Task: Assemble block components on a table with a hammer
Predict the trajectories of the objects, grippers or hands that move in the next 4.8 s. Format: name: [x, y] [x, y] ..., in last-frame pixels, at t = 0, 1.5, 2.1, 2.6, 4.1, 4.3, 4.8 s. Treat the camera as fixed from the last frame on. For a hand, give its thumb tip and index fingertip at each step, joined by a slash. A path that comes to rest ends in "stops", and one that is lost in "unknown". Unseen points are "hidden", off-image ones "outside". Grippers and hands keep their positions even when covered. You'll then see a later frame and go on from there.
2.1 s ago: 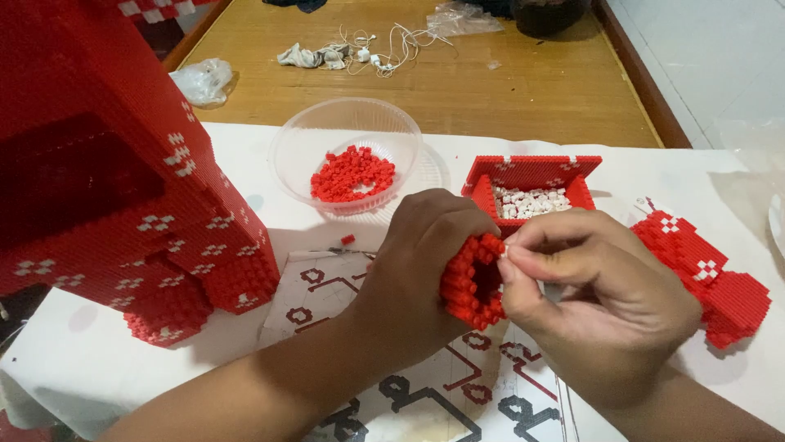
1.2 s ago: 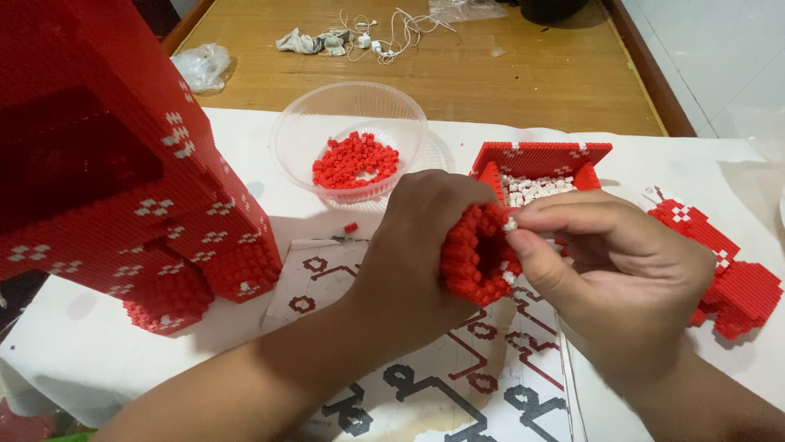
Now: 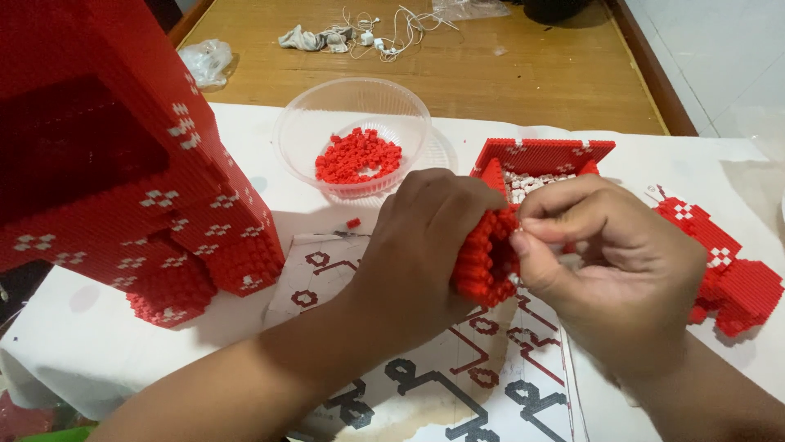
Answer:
red hollow block assembly with white flowers: [488, 257] [495, 266] [469, 223] [555, 184] [580, 168] [605, 157] [589, 160]
small red block section: hidden hidden [465, 302] [415, 272] [475, 211] [482, 186] [477, 201]
left hand: [507, 262]/[497, 211] [516, 289]/[512, 211] [483, 273]/[475, 171] [456, 177]/[454, 185] [461, 183]/[495, 187] [489, 202]/[476, 146] [486, 222]/[492, 178]
right hand: [518, 231]/[536, 244] [518, 235]/[539, 249] [525, 271]/[500, 144] [590, 227]/[616, 147] [597, 175]/[631, 98] [638, 131]/[656, 93] [605, 145]/[649, 94]

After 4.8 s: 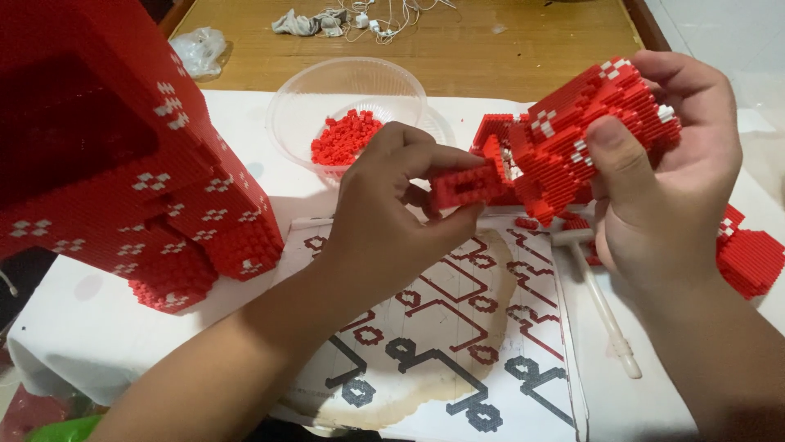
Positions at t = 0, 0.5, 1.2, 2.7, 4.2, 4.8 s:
red hollow block assembly with white flowers: [583, 138] [590, 139] [560, 164] [520, 182] [525, 213] [465, 212]
red hollow block assembly with white flowers: [748, 253] [748, 253] [748, 253] [748, 253] [748, 253] [690, 241]
small red block section: [466, 185] [479, 180] [463, 193] [478, 214] hidden hidden
left hand: [476, 207]/[481, 160] [456, 172]/[473, 158] [446, 183]/[471, 159] [464, 180]/[495, 153] [514, 291]/[509, 125] [470, 275]/[478, 150]
right hand: [598, 120]/[647, 64] [610, 147]/[664, 56] [555, 223]/[609, 74] [556, 141]/[522, 114] [532, 262]/[608, 89] [603, 226]/[644, 195]

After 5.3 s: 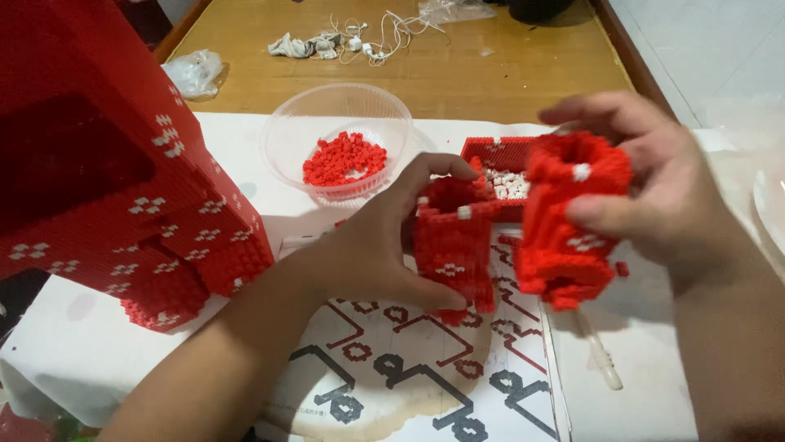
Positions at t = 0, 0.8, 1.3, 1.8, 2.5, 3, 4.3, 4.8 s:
red hollow block assembly with white flowers: [572, 219] [522, 236] [526, 240] [520, 240] [525, 240] [531, 241] [529, 255] [529, 255]
left hand: [459, 305]/[476, 185] [458, 270]/[470, 189] [463, 265]/[473, 194] [463, 266]/[475, 198] [466, 270]/[473, 194] [468, 271]/[479, 196] [419, 214]/[455, 154] [376, 196]/[425, 142]
right hand: [566, 209]/[550, 120] [511, 261]/[491, 171] [518, 257]/[509, 179] [516, 261]/[509, 178] [515, 257]/[490, 183] [520, 255]/[494, 184] [595, 197]/[522, 143] [600, 227]/[635, 246]

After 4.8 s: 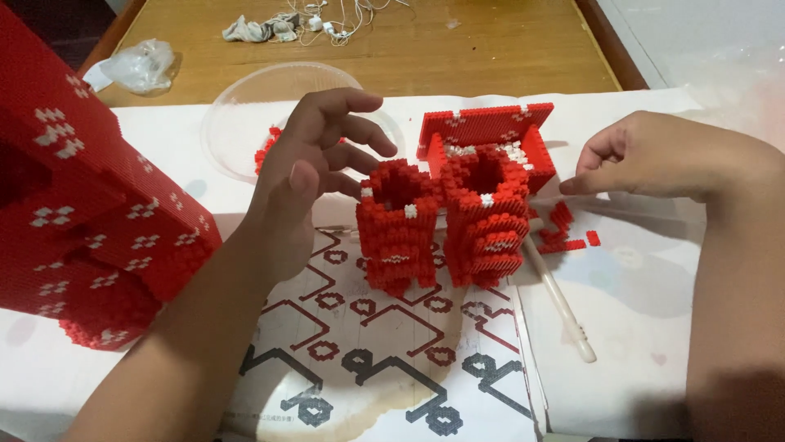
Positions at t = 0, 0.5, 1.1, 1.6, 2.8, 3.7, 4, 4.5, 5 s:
red hollow block assembly with white flowers: [397, 227] [397, 227] [395, 230] [391, 225] [392, 225] [388, 210] [383, 204] [387, 222] [385, 234]
red hollow block assembly with white flowers: [486, 221] [486, 221] [486, 221] [486, 221] [520, 216] [612, 235] [624, 231] [633, 219] [633, 219]
tiny red brick: [592, 238] [592, 239] [592, 212] [547, 215] hidden hidden hidden hidden [421, 221]
left hand: [301, 167]/[371, 110] [302, 159]/[373, 112] [388, 235]/[409, 139] [399, 270]/[413, 129] [400, 271]/[424, 201] [381, 240]/[424, 168] [415, 273]/[414, 163] [436, 287]/[413, 175] [449, 264]/[393, 169]
right hand: [565, 188]/[600, 204] [592, 249]/[601, 225] [617, 214]/[575, 223] [551, 221]/[543, 216] [570, 237]/[565, 230] [616, 211]/[603, 216] [610, 195]/[601, 201] [520, 164]/[517, 142] [443, 228]/[468, 210]

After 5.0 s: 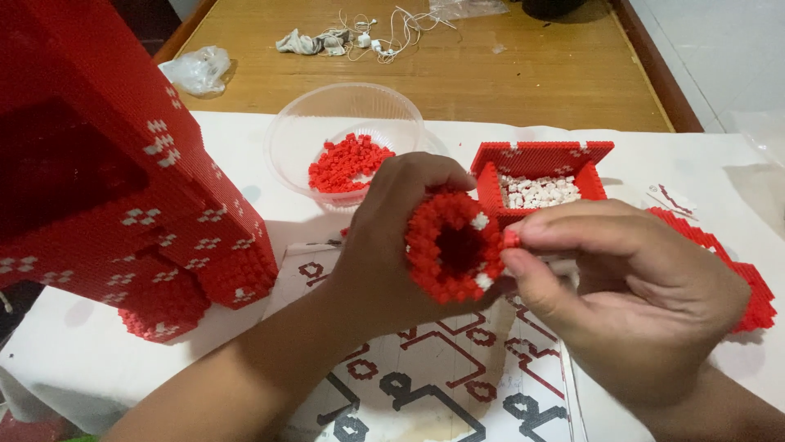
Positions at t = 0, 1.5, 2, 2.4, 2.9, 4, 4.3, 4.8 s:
red hollow block assembly with white flowers: [455, 247] [472, 265] [471, 265] [473, 268] [475, 269] [475, 249] [458, 240] [456, 244]
small white hammer: [563, 266] [563, 266] [563, 266] [563, 266] [563, 266] [563, 266] [563, 266] [593, 277]
left hand: [507, 283]/[463, 186] [503, 298]/[502, 213] [502, 302]/[504, 213] [514, 302]/[508, 219] [503, 295]/[507, 222] [463, 260]/[513, 206] [444, 214]/[500, 199] [461, 175]/[505, 212]
right hand: [505, 247]/[534, 232] [512, 253]/[522, 253] [511, 253]/[521, 255] [521, 242]/[521, 261] [518, 236]/[527, 267] [579, 163]/[561, 177] [562, 199]/[559, 202] [616, 316]/[636, 324]

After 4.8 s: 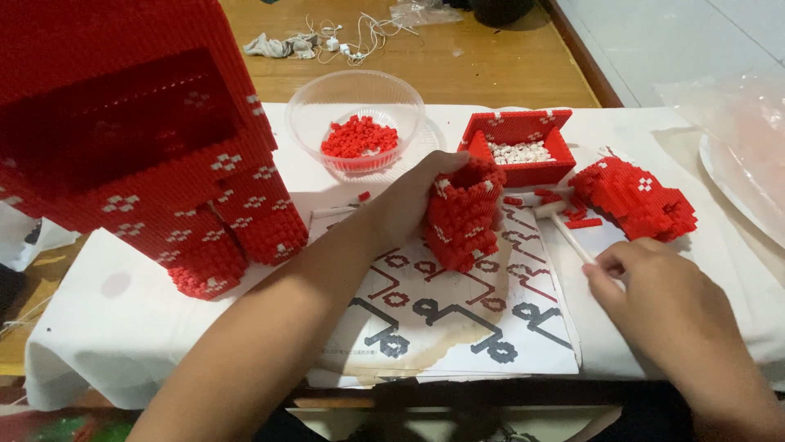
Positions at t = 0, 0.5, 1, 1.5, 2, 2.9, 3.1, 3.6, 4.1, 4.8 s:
red hollow block assembly with white flowers: [465, 216] [460, 219] [460, 224] [464, 225] [464, 227] [467, 225] [465, 226] [469, 230] [469, 233] [471, 237]
small white hammer: [570, 238] [563, 200] [531, 204] [538, 195] [542, 196] [546, 198] [545, 211] [553, 186] [591, 189] hidden
left hand: [467, 158]/[502, 187] [462, 162]/[493, 196] [467, 165]/[496, 205] [465, 166]/[493, 201] [470, 169]/[501, 198] [470, 166]/[494, 208] [468, 167]/[500, 198] [478, 175]/[496, 204] [486, 182]/[509, 184] [492, 270]/[491, 214]
right hand: [589, 269]/[604, 276] [629, 237]/[598, 255] [577, 253]/[580, 258] [592, 248]/[581, 247] [601, 240]/[582, 238] [602, 254]/[588, 261] [587, 264]/[588, 280] [619, 239]/[599, 257] [639, 246]/[607, 271] [559, 263]/[585, 259]

